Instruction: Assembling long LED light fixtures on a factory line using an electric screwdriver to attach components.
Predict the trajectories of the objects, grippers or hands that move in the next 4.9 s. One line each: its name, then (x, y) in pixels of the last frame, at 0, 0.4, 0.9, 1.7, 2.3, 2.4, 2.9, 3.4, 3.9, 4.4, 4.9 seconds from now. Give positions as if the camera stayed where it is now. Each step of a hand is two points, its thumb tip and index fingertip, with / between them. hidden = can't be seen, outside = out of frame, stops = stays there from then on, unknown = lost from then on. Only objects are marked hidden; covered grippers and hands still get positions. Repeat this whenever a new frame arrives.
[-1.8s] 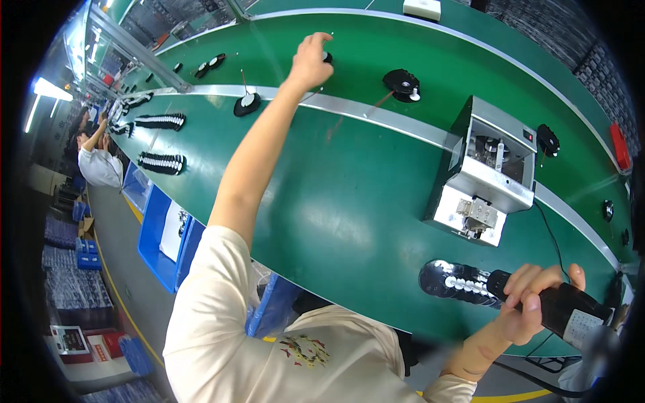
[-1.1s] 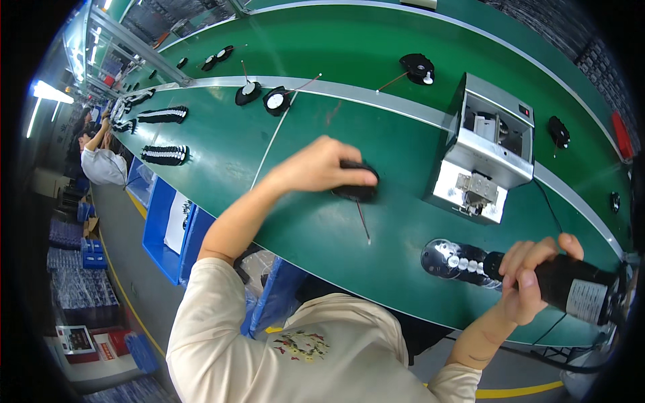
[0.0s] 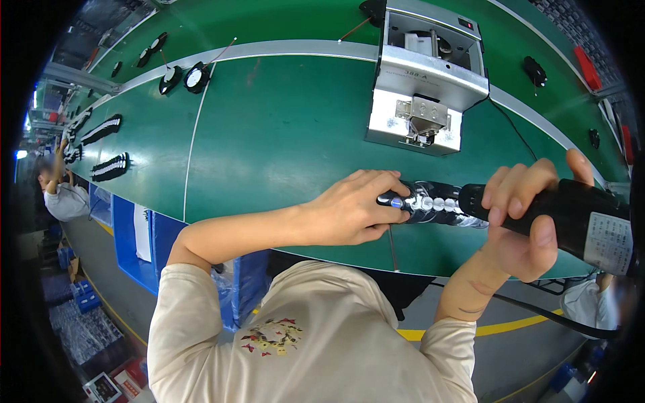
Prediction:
black electric screwdriver: (559, 217) (549, 138) (514, 128) (481, 197) (517, 96) (504, 117) (494, 215) (485, 227) (456, 241) (556, 234) (554, 221)
black lamp module with wire: (389, 200) (384, 197) (391, 202) (392, 202) (392, 199) (387, 198) (392, 199) (393, 200) (391, 200) (324, 74) (355, 4)
black lamp module with wire: (158, 42) (158, 42) (158, 42) (158, 42) (158, 42) (158, 42) (158, 42) (158, 42) (158, 42) (158, 42) (252, 9)
black lamp module with wire: (144, 56) (144, 56) (144, 56) (144, 56) (144, 56) (144, 56) (144, 56) (144, 56) (144, 56) (144, 56) (227, 16)
left hand: (385, 226)/(404, 218) (376, 223)/(391, 213) (383, 221)/(397, 216) (382, 226)/(398, 219) (383, 223)/(391, 218) (379, 219)/(386, 214) (378, 221)/(390, 212) (379, 220)/(391, 212) (374, 220)/(387, 212) (315, 96)/(319, 58) (270, 16)/(258, 3)
right hand: (537, 223)/(566, 129) (550, 126)/(567, 66) (508, 147)/(520, 72) (424, 190)/(456, 161) (509, 94)/(514, 38) (490, 130)/(498, 62) (461, 214)/(515, 163) (440, 220)/(495, 182) (398, 230)/(440, 197) (523, 240)/(579, 183) (510, 217)/(558, 173)

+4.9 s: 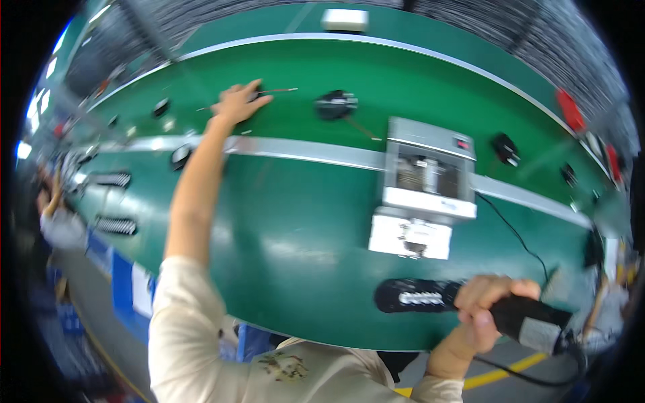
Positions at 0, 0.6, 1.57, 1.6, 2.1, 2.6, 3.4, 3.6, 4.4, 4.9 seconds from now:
black electric screwdriver: (514, 314) (514, 292) (530, 311) (529, 313) (522, 318) (516, 319) (516, 236) (502, 215) (460, 300) (485, 288)
black lamp module with wire: (253, 97) (222, 124) (308, 296) (320, 297) (378, 307) (383, 301) (379, 292) stops
black lamp module with wire: (230, 102) (195, 166) stops
left hand: (269, 100)/(257, 82) (224, 126)/(217, 106) (291, 288)/(326, 251) (303, 295)/(336, 259) (375, 312)/(394, 305) (375, 314)/(393, 304) (373, 310)/(387, 304) (376, 312)/(390, 304) stops
right hand: (478, 316)/(521, 276) (464, 287)/(501, 253) (495, 310)/(529, 258) (494, 311)/(528, 259) (489, 317)/(525, 263) (488, 318)/(526, 265) (472, 222)/(497, 172) (453, 212)/(471, 163) (421, 293)/(450, 259) (462, 283)/(504, 225)

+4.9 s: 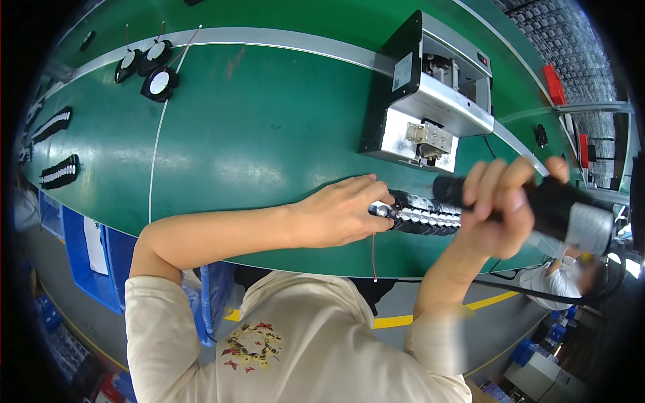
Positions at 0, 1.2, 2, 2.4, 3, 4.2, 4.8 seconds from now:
black electric screwdriver: (534, 207) (489, 266) (547, 265) (548, 242) (530, 216) (538, 231) (533, 245)
black lamp module with wire: (381, 210) (386, 214) (351, 213) (319, 8) outside hidden hidden
black lamp module with wire: (143, 6) (143, 6) (143, 6) (143, 6) outside (357, 213) (398, 217)
left hand: (372, 232)/(387, 225) (371, 234)/(390, 226) (338, 234)/(374, 198) (291, 45)/outside (272, 5)/outside (329, 227)/(347, 215) (375, 238)/(394, 230)
right hand: (511, 198)/(553, 147) (446, 250)/(487, 236) (528, 267)/(570, 215) (528, 238)/(552, 192) (505, 213)/(526, 163) (549, 241)/(556, 172) (538, 282)/(560, 198)

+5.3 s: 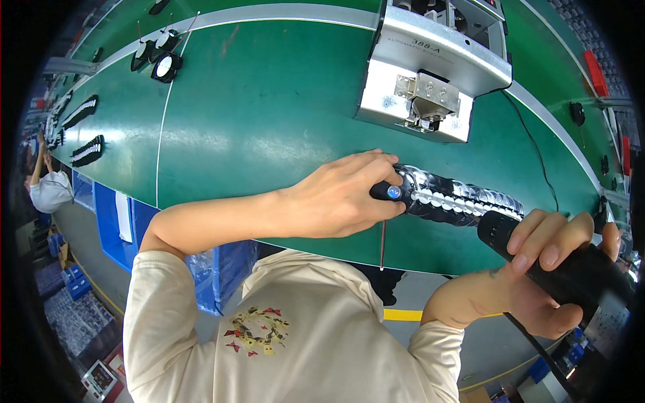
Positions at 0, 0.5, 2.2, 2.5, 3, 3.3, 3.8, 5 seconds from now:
black electric screwdriver: (564, 272) (576, 224) (500, 217) (579, 135) (558, 162) (518, 233) (463, 282) (579, 278)
black lamp module with wire: (389, 191) (382, 182) (377, 184) (380, 187) (378, 187) (382, 186) (385, 187) outside
black lamp module with wire: (159, 5) hidden hidden hidden hidden hidden hidden outside
left hand: (380, 214)/(399, 208) (370, 211)/(381, 202) (376, 213)/(390, 207) (377, 216)/(390, 208) (375, 213)/(391, 208) (377, 213)/(392, 208) (374, 220)/(392, 211) outside

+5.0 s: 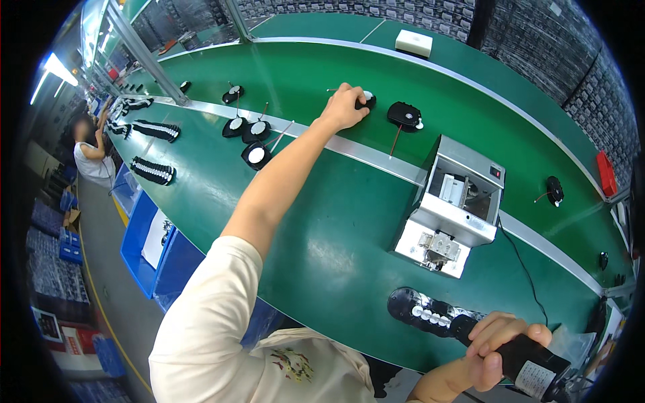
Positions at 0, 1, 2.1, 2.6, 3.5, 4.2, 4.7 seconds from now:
black electric screwdriver: (519, 356) (507, 350) (507, 271) (484, 290) (473, 305) (476, 308) (439, 347)
black lamp module with wire: (365, 100) (382, 293) (396, 301) (401, 309) (404, 310) stops
left hand: (366, 113)/(360, 103) (372, 307)/(386, 307) (381, 314)/(387, 313) (383, 318)/(392, 317) (384, 317)/(391, 320) (384, 316)/(394, 319) (385, 322)/(394, 320)
right hand: (491, 360)/(544, 318) (490, 360)/(543, 303) (512, 271)/(537, 219) (485, 307)/(512, 257) (453, 307)/(492, 278) (478, 316)/(520, 271) (420, 342)/(449, 329)

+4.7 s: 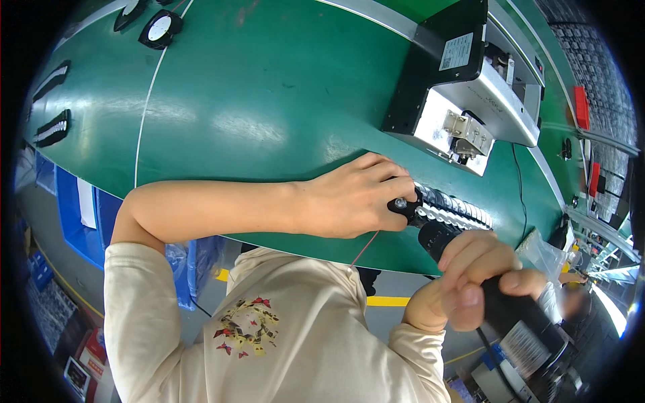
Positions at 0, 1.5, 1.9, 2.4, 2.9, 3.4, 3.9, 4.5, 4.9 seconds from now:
black electric screwdriver: (499, 300) (541, 301) (542, 303) (540, 311) (542, 306) (568, 257) (575, 192) (527, 260) (517, 273)
black lamp module with wire: (401, 206) outside outside outside hidden hidden hidden hidden hidden
black lamp module with wire: hidden (382, 69) (350, 161) (440, 224) (434, 219) (421, 219) (406, 208) (401, 209) (401, 206)
left hand: (379, 227)/(391, 223) (290, 22)/(290, 27) (261, 144)/(279, 130) (380, 217)/(399, 215) (379, 220)/(399, 219) (379, 220)/(386, 217) (378, 222)/(390, 220) stops
right hand: (466, 286)/(513, 280) (524, 303)/(575, 268) (519, 300)/(582, 269) (502, 312)/(575, 288) (511, 311)/(574, 289) (576, 273)/(621, 234) (573, 200)/(608, 149) (504, 247)/(560, 226) (462, 246)/(516, 235)

